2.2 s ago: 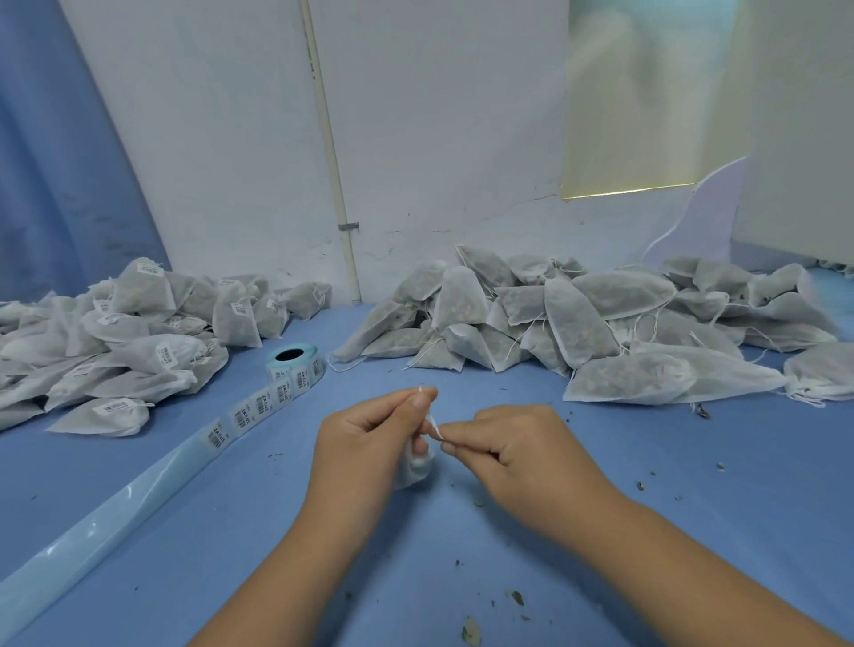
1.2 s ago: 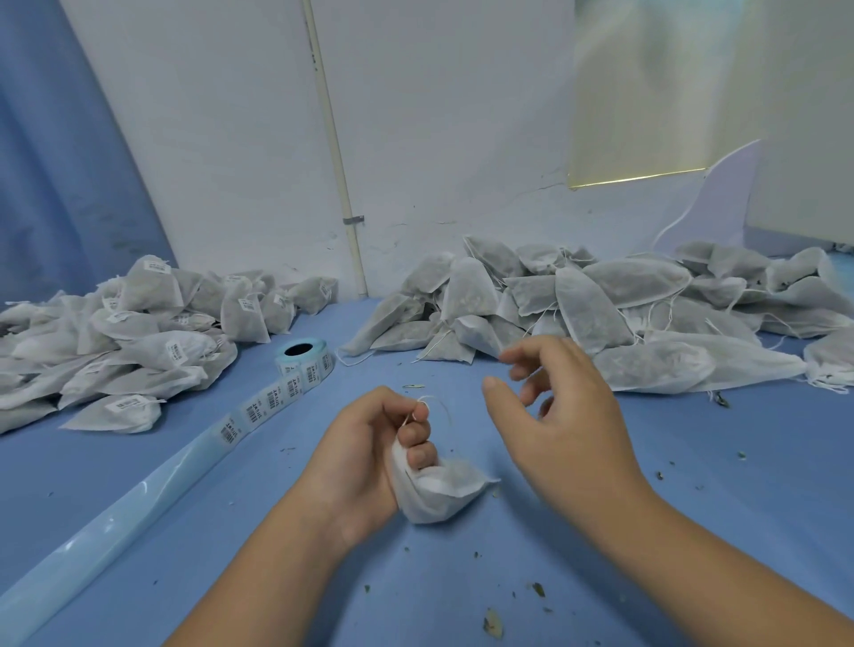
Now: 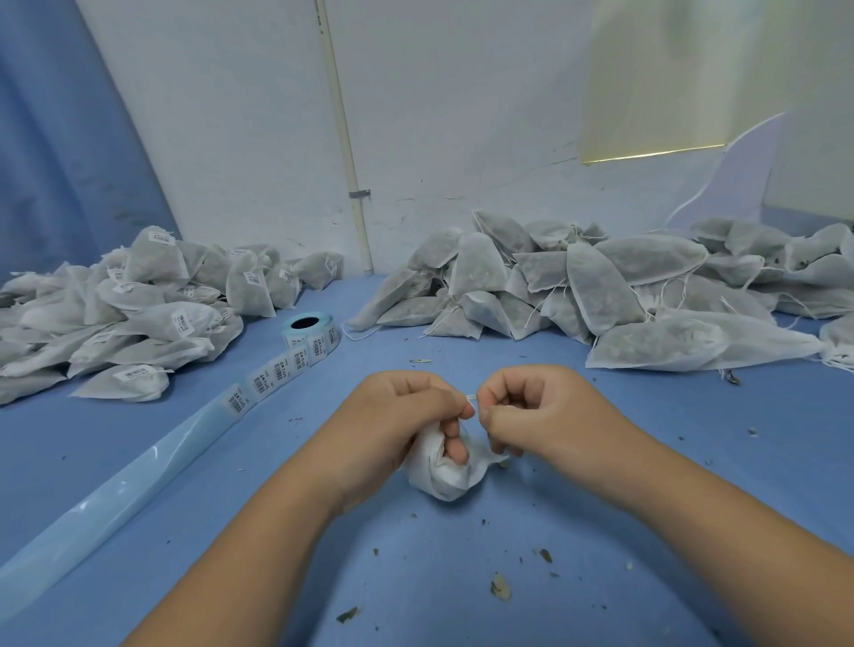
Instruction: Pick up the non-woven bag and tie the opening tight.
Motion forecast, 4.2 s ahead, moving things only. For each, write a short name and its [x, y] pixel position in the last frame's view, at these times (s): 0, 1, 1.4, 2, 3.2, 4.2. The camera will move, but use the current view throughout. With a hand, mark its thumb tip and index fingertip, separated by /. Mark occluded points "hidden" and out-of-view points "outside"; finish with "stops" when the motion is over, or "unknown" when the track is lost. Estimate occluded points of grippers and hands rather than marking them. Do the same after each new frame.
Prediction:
left hand: [471, 411]/[466, 424] [458, 420]/[459, 436] [463, 424]/[462, 437] [466, 402]/[465, 422] [465, 399]/[470, 417] [469, 389]/[466, 421]
right hand: [479, 423]/[481, 433] [448, 442]/[464, 437] [448, 443]/[466, 441] [471, 419]/[479, 420] [476, 410]/[472, 423] [470, 414]/[471, 416]

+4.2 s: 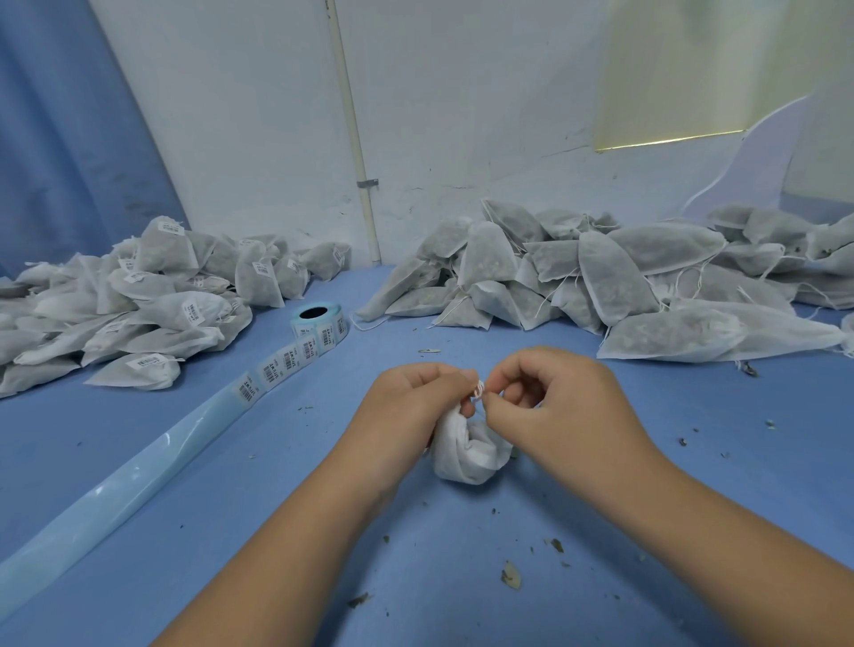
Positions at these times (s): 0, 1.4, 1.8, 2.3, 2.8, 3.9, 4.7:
white non-woven drawstring bag: [468, 454] [466, 448] [471, 450] [457, 447] [463, 450] [452, 442] [460, 380]
left hand: [481, 377]/[477, 410] [471, 377]/[473, 401] [479, 382]/[481, 401] [469, 395]/[471, 414] [473, 388]/[481, 407] [457, 383]/[459, 403] [432, 361]/[446, 386]
right hand: [481, 403]/[482, 405] [495, 380]/[503, 391] [508, 365]/[534, 372] [569, 362]/[585, 366] [481, 428]/[470, 396] [527, 377]/[528, 401] [544, 336]/[542, 349]

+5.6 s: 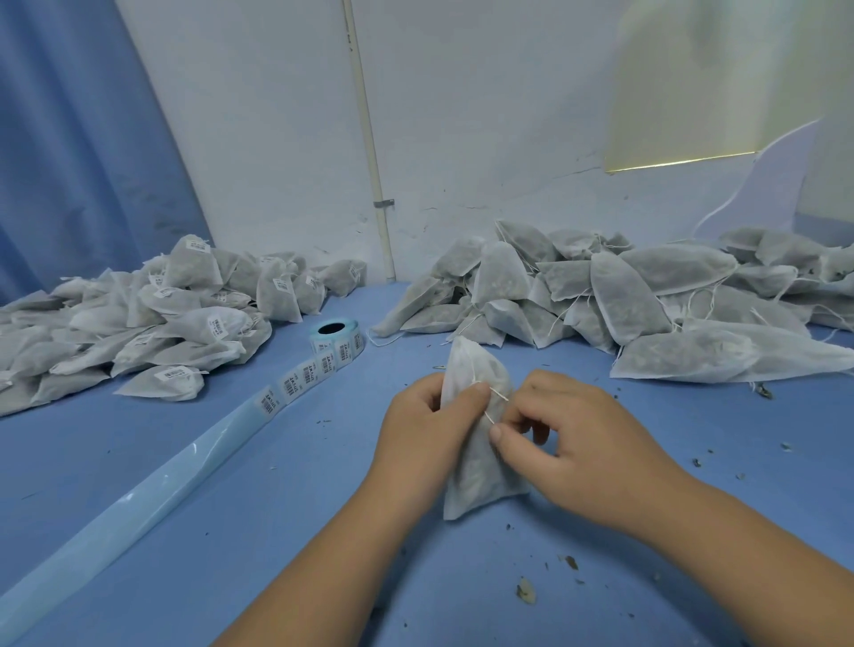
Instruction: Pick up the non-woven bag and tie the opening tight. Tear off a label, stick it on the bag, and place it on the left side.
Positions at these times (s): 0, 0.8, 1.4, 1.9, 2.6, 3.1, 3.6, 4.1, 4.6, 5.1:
white non-woven drawstring bag: [476, 434] [196, 433] [209, 444] [225, 451] [220, 456] [239, 457] [237, 444] [316, 489] [309, 454] [297, 435]
blue label roll with trailing strip: [335, 339] [335, 339] [324, 340] [319, 341] stops
white barcode label: [268, 402] [268, 402] [269, 386] hidden hidden [288, 401] [308, 332] [320, 338] [341, 373] [320, 393]
left hand: [486, 383]/[475, 411] [194, 405]/[210, 400] [210, 413]/[228, 415] [218, 412]/[251, 412] [214, 420]/[244, 420] [222, 421]/[245, 416] [230, 396]/[246, 398] [316, 444]/[334, 429] [301, 417]/[300, 408] [314, 413]/[294, 402]
right hand: [496, 431]/[515, 447] [297, 427]/[295, 420] [249, 403]/[254, 417] [269, 406]/[269, 419] [256, 408]/[259, 416] [302, 400]/[294, 409] [303, 359]/[298, 353] [319, 368]/[294, 361] [348, 376]/[332, 344] [322, 409]/[297, 373]

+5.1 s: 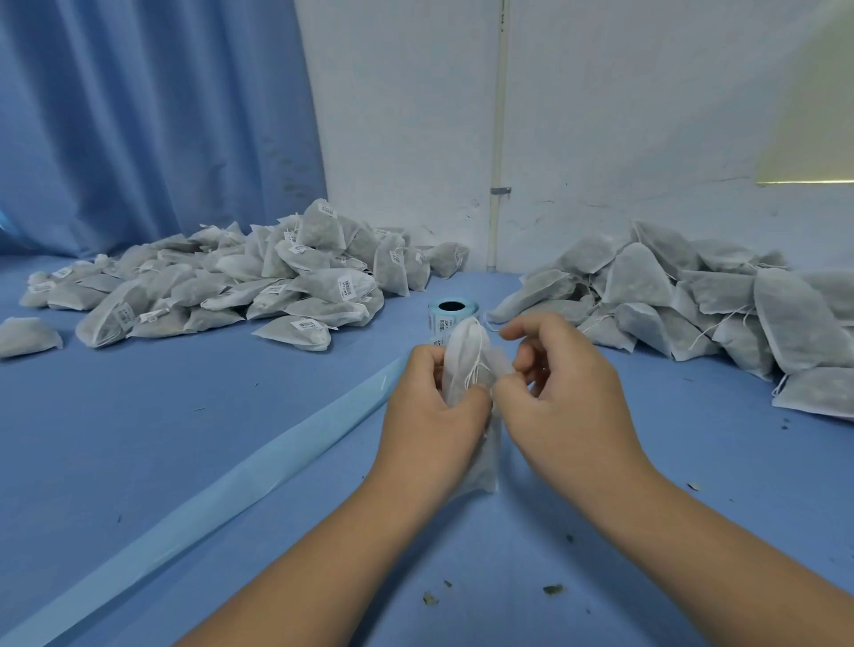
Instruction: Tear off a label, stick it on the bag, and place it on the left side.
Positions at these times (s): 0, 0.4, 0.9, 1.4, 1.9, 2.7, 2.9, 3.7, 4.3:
white non-woven drawstring bag: [476, 400] [467, 392] [476, 418] [499, 441] [520, 432] [507, 462] [489, 460] [464, 402] [356, 322]
white barcode label: [496, 364] [484, 375] [478, 363] [505, 386] [517, 385] [502, 391] [493, 386] [439, 346] [328, 292]
left hand: [488, 382]/[470, 368] [492, 381]/[473, 378] [481, 366]/[482, 367] [507, 386]/[520, 372] [501, 401]/[498, 404] [521, 408]/[510, 402] [505, 390]/[513, 390] [449, 359]/[463, 361] [307, 352]/[356, 335]
right hand: [507, 379]/[495, 339] [489, 391]/[470, 349] [499, 378]/[478, 337] [507, 374]/[488, 369] [517, 368]/[517, 355] [508, 373]/[497, 352] [503, 370]/[491, 353] [472, 381]/[460, 397] [329, 312]/[334, 321]

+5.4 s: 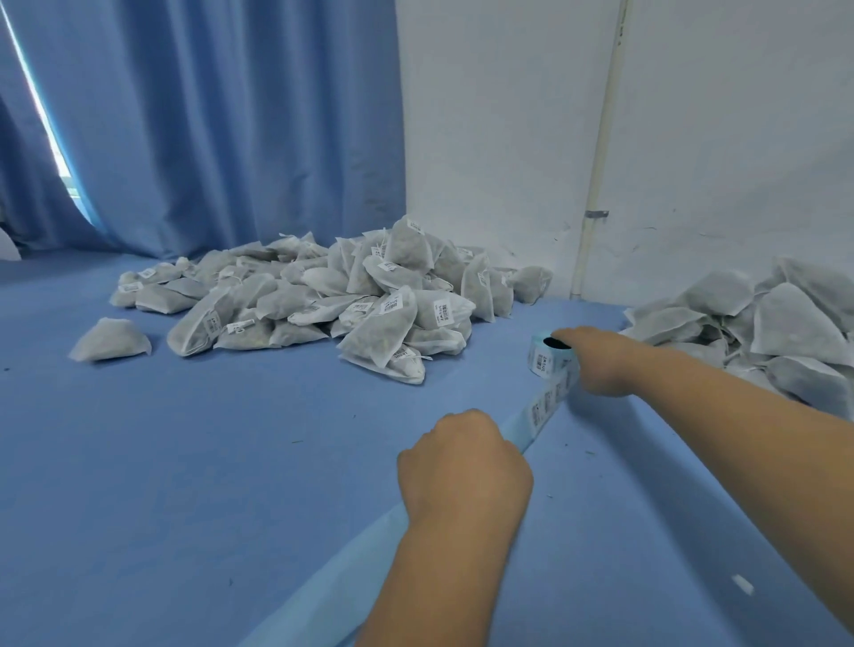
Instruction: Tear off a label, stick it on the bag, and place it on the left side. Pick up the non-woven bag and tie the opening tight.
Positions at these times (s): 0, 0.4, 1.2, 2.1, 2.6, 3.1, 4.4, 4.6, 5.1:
white non-woven drawstring bag: [807, 382] [807, 382] [807, 382] outside outside outside outside outside outside
left hand: [481, 436]/[480, 454] [469, 432]/[450, 428] [676, 427]/[703, 431] [747, 435]/[752, 454] outside outside outside outside outside
right hand: [572, 377]/[552, 343] [603, 431]/[591, 363] [782, 429]/[771, 420] outside outside outside outside outside outside

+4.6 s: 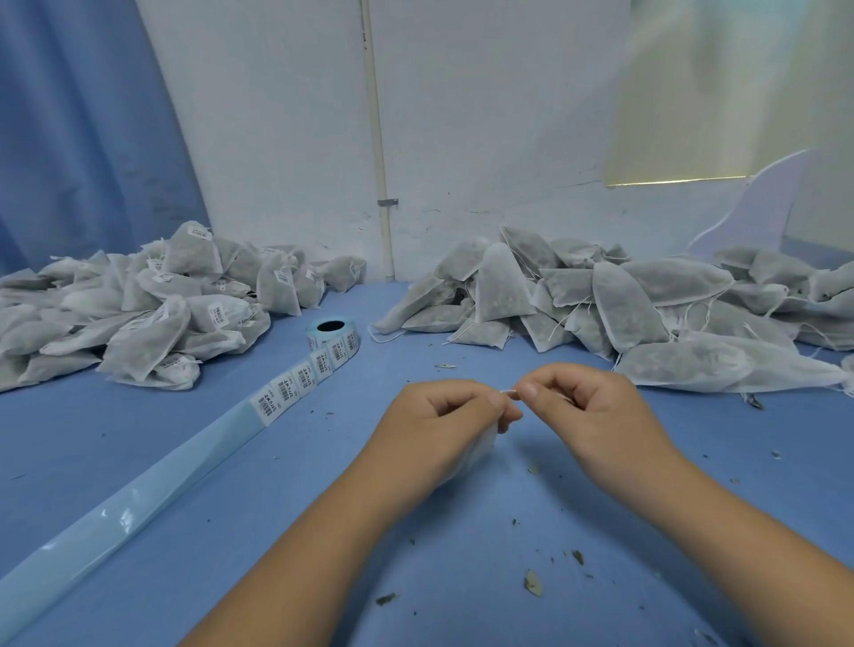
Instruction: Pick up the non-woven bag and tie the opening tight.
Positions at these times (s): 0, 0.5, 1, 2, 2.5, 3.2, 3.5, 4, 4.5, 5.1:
white non-woven drawstring bag: [474, 452] [473, 476] [470, 472] [462, 478] [465, 481] [466, 498] [467, 503] [464, 508] [471, 510] [464, 523]
left hand: [502, 396]/[526, 418] [512, 405]/[523, 435] [489, 392]/[512, 398] [492, 383]/[503, 413] [488, 368]/[483, 409] [519, 400]/[505, 446] [521, 408]/[516, 450] [528, 432]/[511, 460] [532, 421]/[521, 438] [506, 381]/[501, 418]
right hand: [519, 383]/[513, 405] [528, 378]/[527, 395] [493, 415]/[510, 434] [526, 378]/[522, 356] [510, 399]/[496, 384] [507, 429]/[489, 405] [518, 435]/[493, 397] [522, 450]/[485, 409] [532, 442]/[492, 409] [511, 410]/[526, 420]

